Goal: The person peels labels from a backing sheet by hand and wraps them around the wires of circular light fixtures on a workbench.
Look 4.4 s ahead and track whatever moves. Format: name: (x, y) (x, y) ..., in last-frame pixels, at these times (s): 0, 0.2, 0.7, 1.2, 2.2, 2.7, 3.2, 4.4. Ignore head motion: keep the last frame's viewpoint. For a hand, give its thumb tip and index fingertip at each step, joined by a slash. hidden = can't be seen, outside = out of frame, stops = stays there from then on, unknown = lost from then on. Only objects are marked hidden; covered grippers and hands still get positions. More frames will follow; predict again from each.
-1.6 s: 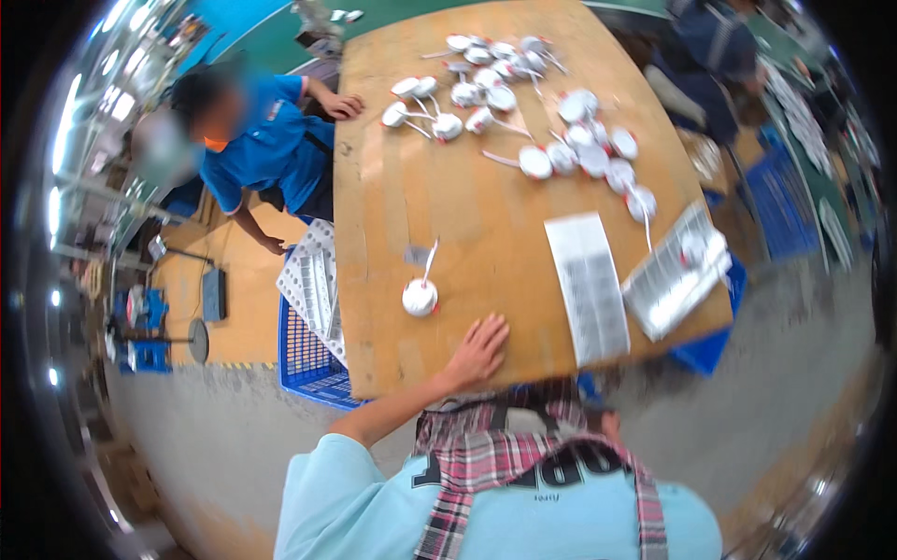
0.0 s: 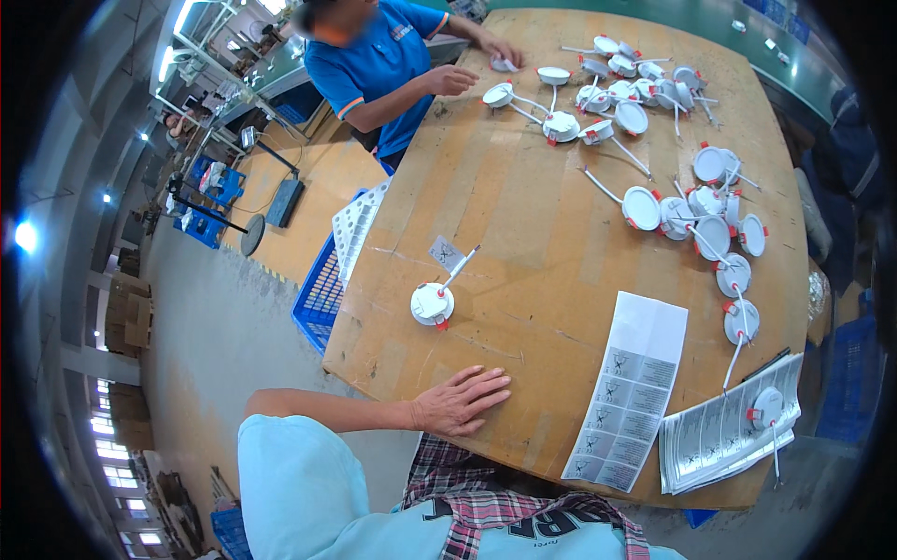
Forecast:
left hand: (480, 422)/(508, 392) (478, 419)/(506, 389) (492, 406)/(514, 381) (491, 397)/(512, 376) (478, 419)/(503, 393) (499, 400)/(518, 379) (503, 384)/(508, 355) (531, 369)/(540, 357)

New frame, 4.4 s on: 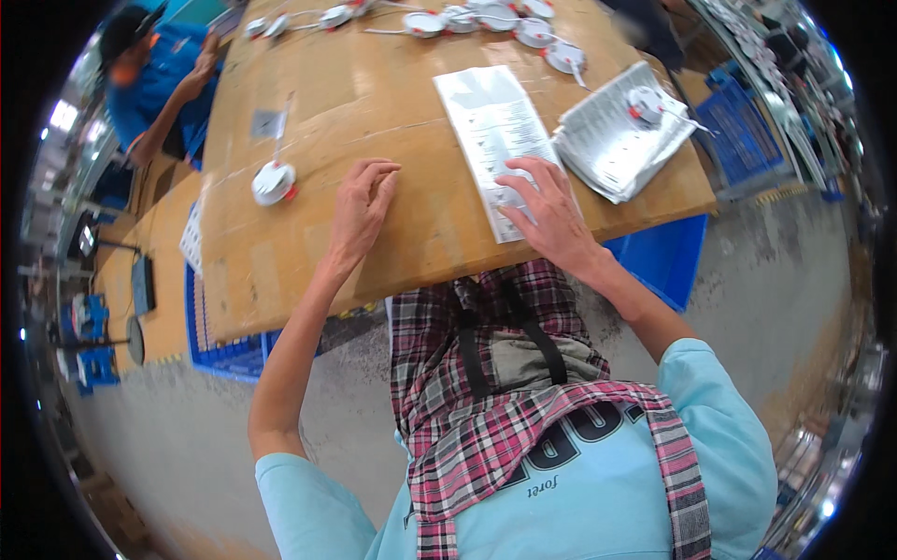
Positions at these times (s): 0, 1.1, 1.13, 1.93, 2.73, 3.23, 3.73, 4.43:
label backing sheet: (502, 151) (470, 189) (467, 189) (459, 191) (476, 178) (471, 164) (467, 174) (467, 174)
round white light fixture with wire: (423, 24) (423, 24) (423, 24) (423, 24) (437, 31) (335, 42) (360, 170) (357, 219)
left hand: (392, 179)/(396, 169) (412, 148)/(420, 147) (408, 146)/(418, 147) (335, 171)/(330, 158) (452, 56)/(442, 25) (317, 51)/(325, 50) (352, 190)/(333, 170) (387, 232)/(352, 192)
right hand: (508, 210)/(506, 185) (437, 132)/(434, 125) (432, 133)/(429, 127) (440, 160)/(439, 146) (456, 148)/(453, 144) (440, 133)/(433, 128) (399, 102)/(385, 131) (361, 94)/(352, 113)

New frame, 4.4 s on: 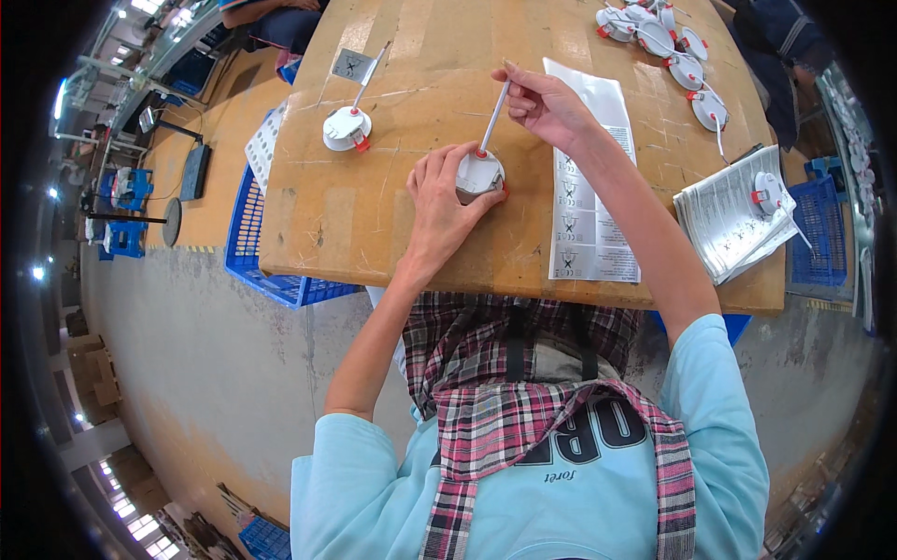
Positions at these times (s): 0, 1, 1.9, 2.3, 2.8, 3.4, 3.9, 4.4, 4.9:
label backing sheet: (593, 175) (597, 177) (597, 183) (596, 193) (591, 196) (594, 206) (587, 203) (595, 195) (614, 207)
round white light fixture with wire: (478, 176) (465, 159) (465, 159) (465, 159) (465, 159) (465, 159) (465, 159) (465, 159) (438, 163)
silver printed label: hidden hidden hidden hidden hidden (589, 162) (595, 166) (769, 151) (592, 143)
left hand: (496, 195)/(476, 148) (578, 154)/(531, 100) (552, 104)/(562, 113) (556, 107)/(569, 113) (556, 109)/(561, 122) (566, 119)/(574, 114) (558, 116)/(564, 119) (565, 119)/(549, 105) (457, 169)/(412, 122)
right hand: (512, 63)/(495, 76) (599, 120)/(595, 113) (579, 135)/(583, 120) (574, 136)/(582, 126) (577, 136)/(584, 131) (583, 144)/(595, 142) (593, 146)/(596, 143) (799, 157)/(789, 134) (597, 109)/(588, 93)

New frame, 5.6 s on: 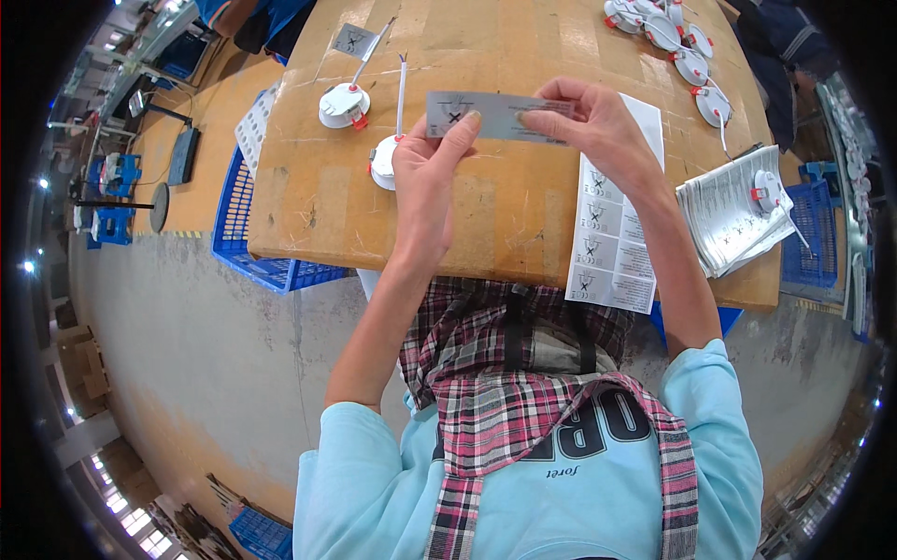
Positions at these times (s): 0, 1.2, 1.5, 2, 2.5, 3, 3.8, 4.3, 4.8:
round white light fixture with wire: (391, 162) (391, 162) (391, 162) (391, 162) (391, 162) (391, 162) (451, 152) (473, 172) (470, 179)
silver printed label: (499, 116) (457, 107) (448, 99) (451, 94) (449, 96) (452, 100) (476, 84) (480, 101) (485, 105)
left hand: (468, 123)/(461, 108) (433, 107)/(432, 102) (419, 96)/(423, 96) (423, 90)/(429, 91) (420, 90)/(429, 93) (423, 92)/(435, 92) (423, 115)/(402, 101) (498, 193)/(462, 152) (424, 84)/(429, 64)
right hand: (528, 119)/(529, 110) (483, 93)/(496, 90) (474, 87)/(479, 84) (478, 83)/(478, 77) (475, 84)/(477, 75) (480, 87)/(483, 81) (471, 80)/(491, 83) (480, 80)/(496, 80) (481, 83)/(498, 84)

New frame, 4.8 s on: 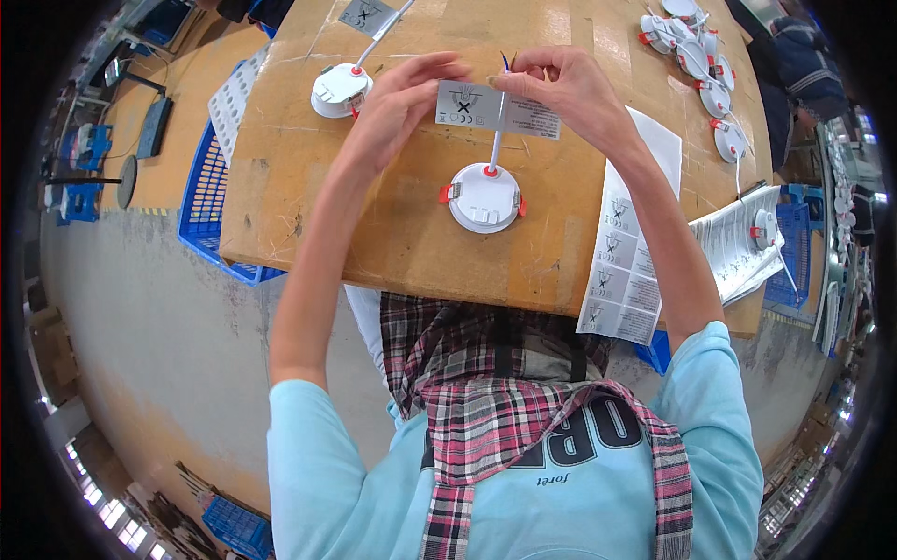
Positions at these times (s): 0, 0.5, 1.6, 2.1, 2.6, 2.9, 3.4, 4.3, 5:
round white light fixture with wire: (484, 197) (484, 202) (487, 192) (488, 191) (493, 189) (496, 185) (503, 185) (511, 186) (511, 182)
left hand: (432, 76)/(438, 53) (526, 97)/(541, 94) (469, 80)/(476, 88) (473, 75)/(480, 82) (470, 73)/(478, 82) (458, 69)/(468, 78) (482, 82)/(485, 90) (468, 80)/(475, 95) (495, 76)/(493, 86)
right hand: (498, 85)/(513, 87) (500, 85)/(512, 87) (519, 94)/(523, 91) (524, 91)/(526, 88) (523, 88)/(526, 86) (531, 84)/(533, 82) (528, 84)/(528, 81) (525, 95)/(523, 80) (526, 104)/(519, 112)

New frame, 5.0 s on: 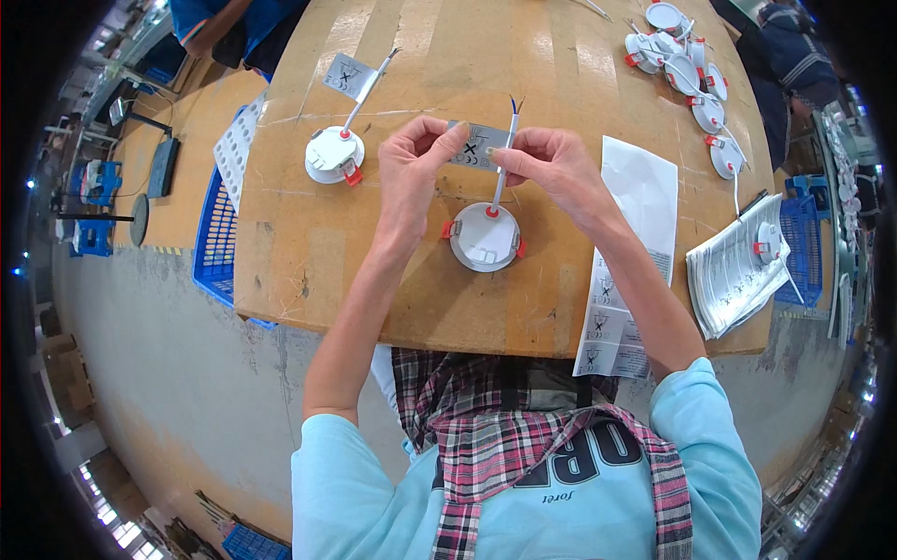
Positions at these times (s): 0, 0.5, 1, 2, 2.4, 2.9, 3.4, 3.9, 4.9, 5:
round white light fixture with wire: (484, 237) (481, 250) (489, 234) (495, 262) (498, 264) (499, 261) (404, 140) (388, 141) stops
silver printed label: (478, 147) (485, 156) (499, 142) (500, 151) (516, 161) (523, 161) (418, 66) (405, 59) stops
round white light fixture with wire: (643, 52) (643, 52) (643, 52) (643, 52) (643, 52) (643, 52) (643, 52) (632, 51) (493, 158) (497, 170)
left hand: (463, 129)/(464, 138) (458, 129)/(471, 145) (450, 128)/(449, 122) (475, 205)/(472, 221) (474, 198)/(483, 232) (481, 194)/(495, 226) (405, 111)/(388, 102) (627, 66)/(638, 31) (513, 160)/(493, 140) (518, 171)/(502, 151)
right hand: (496, 154)/(492, 160) (500, 172)/(497, 172) (520, 153)/(515, 162) (534, 112)/(493, 141) (515, 130)/(494, 137) (523, 129)/(501, 136) (536, 119)/(519, 121) (495, 150)/(500, 158) (540, 90)/(538, 114) (541, 91)/(535, 117)

